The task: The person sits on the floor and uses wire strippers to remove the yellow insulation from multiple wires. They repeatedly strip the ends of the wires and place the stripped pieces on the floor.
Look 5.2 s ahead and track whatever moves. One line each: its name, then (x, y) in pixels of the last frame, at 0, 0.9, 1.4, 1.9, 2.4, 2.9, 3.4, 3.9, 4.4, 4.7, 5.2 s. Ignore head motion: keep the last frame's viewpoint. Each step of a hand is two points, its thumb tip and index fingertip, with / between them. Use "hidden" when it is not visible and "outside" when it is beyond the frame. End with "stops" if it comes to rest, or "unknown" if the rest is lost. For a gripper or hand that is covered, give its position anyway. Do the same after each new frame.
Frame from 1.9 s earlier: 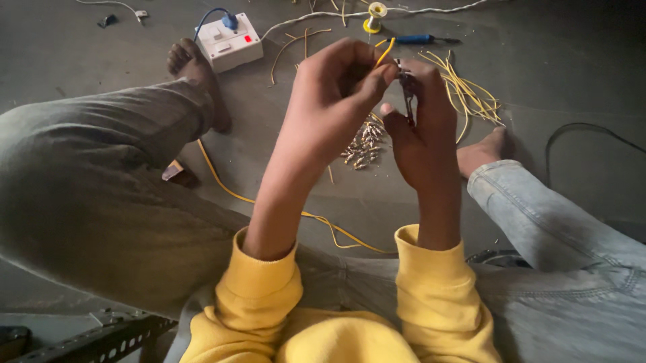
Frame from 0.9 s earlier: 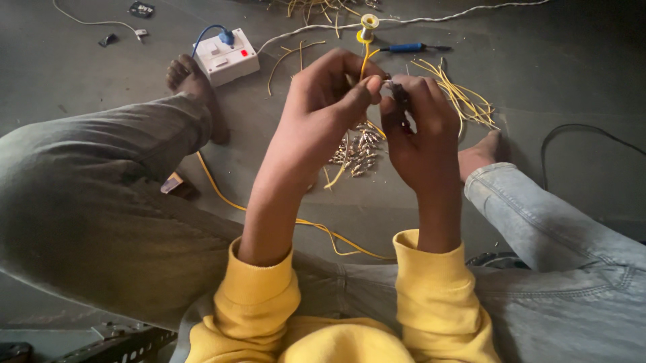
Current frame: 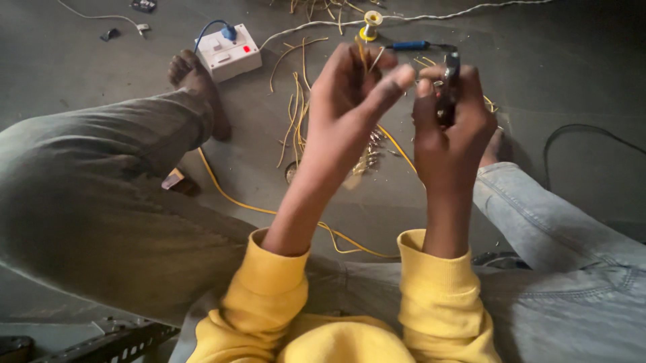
black wire stripper with red and blue handles: (449, 91) (429, 100) (428, 107) (461, 87) (411, 99) (394, 99) (471, 94) (427, 91) (409, 104) (411, 102) (415, 103)
short yellow and white wire: (365, 77) (387, 80) (383, 83) (354, 97) (365, 108) (359, 116) (393, 177) stops
left hand: (398, 71)/(380, 72) (396, 71)/(404, 59) (398, 80)/(402, 64) (393, 75)/(357, 101) (361, 62)/(377, 37) (349, 46)/(350, 38) (290, 135)/(284, 135) (375, 41)/(376, 45) (384, 44)/(387, 36) (388, 38)/(390, 31) (396, 37)/(395, 34)
right hand: (425, 87)/(429, 83) (409, 91)/(420, 88) (408, 94)/(423, 102) (435, 85)/(467, 71) (384, 102)/(380, 110) (367, 117)/(370, 112) (451, 87)/(447, 92) (403, 91)/(408, 94) (389, 101)/(395, 108) (389, 102)/(393, 105) (389, 101)/(402, 109)

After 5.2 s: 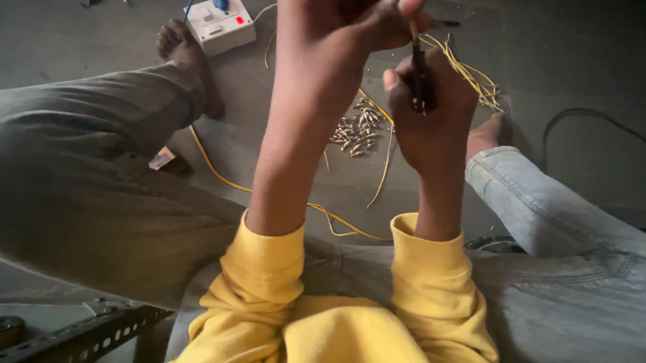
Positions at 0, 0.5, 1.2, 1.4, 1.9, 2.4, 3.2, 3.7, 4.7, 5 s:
black wire stripper with red and blue handles: (420, 79) (426, 89) (425, 84) (422, 85) (427, 84) (425, 89) (425, 90) (425, 87) (417, 93) (422, 95)
short yellow and white wire: (413, 20) (412, 20) (421, 1) (418, 3) outside (421, 4) (413, 4) (410, 7) outside outside
left hand: (404, 1)/outside outside (424, 19)/(396, 16) (426, 25)/(394, 25) (420, 22)/(400, 23) (418, 38)/(415, 31) (414, 31)/(411, 32) (414, 44)/(415, 41) (419, 33)/(421, 31) (405, 17)/(412, 14)
right hand: (392, 77)/(406, 85) (395, 77)/(411, 85) (395, 78)/(410, 74) (393, 79)/(406, 74) (392, 79)/(409, 71) (392, 81)/(415, 77) (392, 78)/(415, 83) (394, 87)/(403, 66) (394, 90)/(387, 100) (395, 89)/(404, 83)

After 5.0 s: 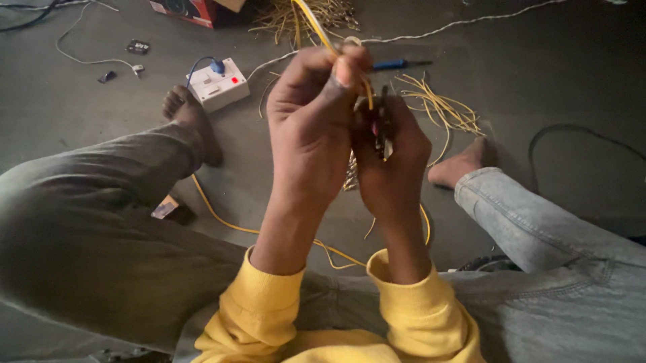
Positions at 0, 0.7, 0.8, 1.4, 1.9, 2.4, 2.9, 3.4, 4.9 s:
black wire stripper with red and blue handles: (382, 125) (392, 131) (394, 133) (398, 128) (392, 125) (381, 125) (424, 134) (468, 113) (393, 118)
short yellow and white wire: (323, 35) (348, 55) (348, 56) (346, 53) (331, 60) (323, 50) (324, 52) (411, 96) (350, 112)
left hand: (346, 68)/(353, 64) (368, 87)/(370, 83) (368, 87)/(368, 83) (372, 87)/(371, 87) (351, 81)/(366, 93) (312, 73)/(332, 95) (330, 71)/(352, 80) (389, 83)/(355, 62) (372, 103)/(371, 86)
right hand: (357, 122)/(365, 116) (371, 119)/(375, 108) (371, 119)/(374, 107) (373, 120)/(376, 101) (371, 127)/(372, 106) (366, 132)/(368, 120) (384, 119)/(394, 110) (426, 99)/(428, 101) (366, 126)/(377, 105)

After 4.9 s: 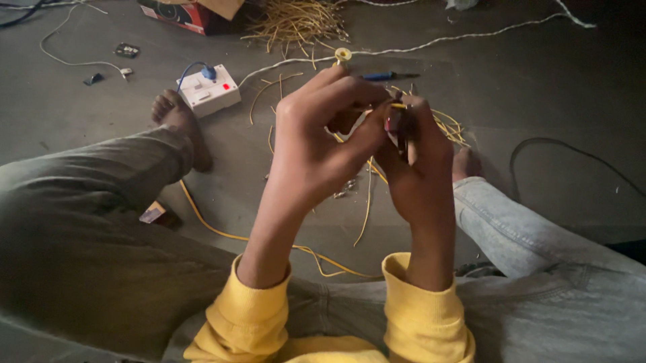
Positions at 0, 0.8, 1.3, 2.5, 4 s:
black wire stripper with red and blue handles: (399, 126) (403, 121) (399, 124) (399, 126) (353, 134)
short yellow and white wire: (361, 119) (358, 100) (358, 104) (358, 100) (329, 111)
left hand: (383, 112)/(382, 95) (374, 107)/(381, 87) (381, 111)/(382, 105) (378, 112)/(376, 103) (309, 55)/(307, 37)
right hand: (372, 133)/(384, 113) (375, 128)/(379, 115) (370, 137)/(381, 108) (371, 128)/(389, 126) (325, 149)/(321, 152)

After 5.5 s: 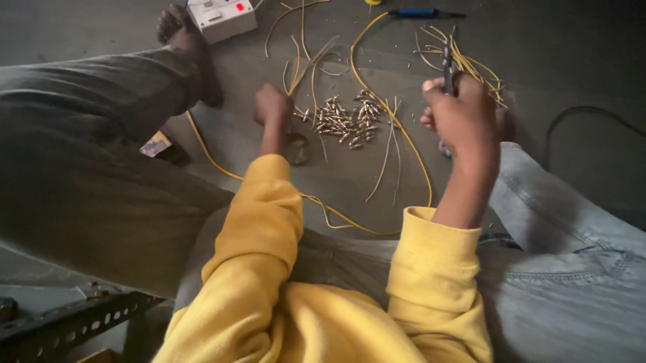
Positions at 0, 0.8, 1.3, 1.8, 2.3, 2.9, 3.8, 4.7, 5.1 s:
black wire stripper with red and blue handles: (448, 86) (409, 71) (398, 74) (398, 74) (400, 74) (403, 75) (401, 79) (418, 71) (417, 75)
short yellow and white wire: (298, 76) outside outside outside outside (360, 84) (346, 34) outside outside
left hand: (288, 96)/(278, 94) outside outside outside outside outside outside outside outside/(399, 9)
right hand: (429, 84)/(430, 89) (381, 76)/(386, 72) (374, 77)/(380, 75) (377, 77)/(381, 78) (377, 77)/(382, 80) (381, 79)/(393, 82) (377, 68)/(392, 77) (393, 57)/(408, 66) (392, 65)/(405, 43)

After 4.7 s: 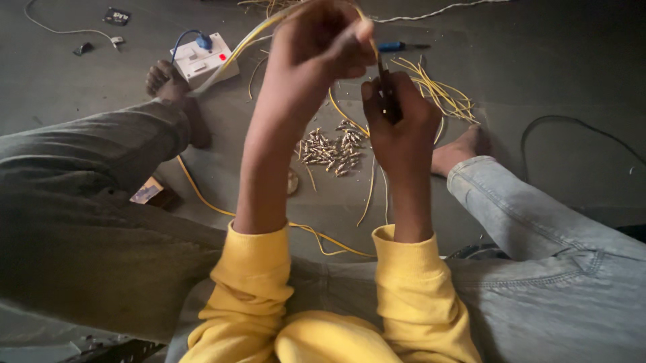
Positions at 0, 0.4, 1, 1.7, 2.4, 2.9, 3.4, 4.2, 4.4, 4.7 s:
short yellow and white wire: (288, 12) (327, 1) (317, 8) (308, 3) (318, 12) (316, 11) (313, 17) (307, 12) (302, 17) (302, 17)
left hand: (361, 22)/(358, 30) (365, 29)/(364, 46) (367, 36)/(365, 48) (364, 33)/(361, 40) (372, 48)/(367, 51) (369, 53)/(361, 54) (371, 56)/(361, 64) (355, 32)/(362, 51) (359, 38)/(368, 50) (360, 42)/(366, 55)
right hand: (365, 85)/(380, 92) (364, 92)/(374, 73) (363, 92)/(376, 79) (359, 95)/(370, 92) (363, 94)/(380, 96) (362, 96)/(381, 100) (358, 97)/(377, 99) stops

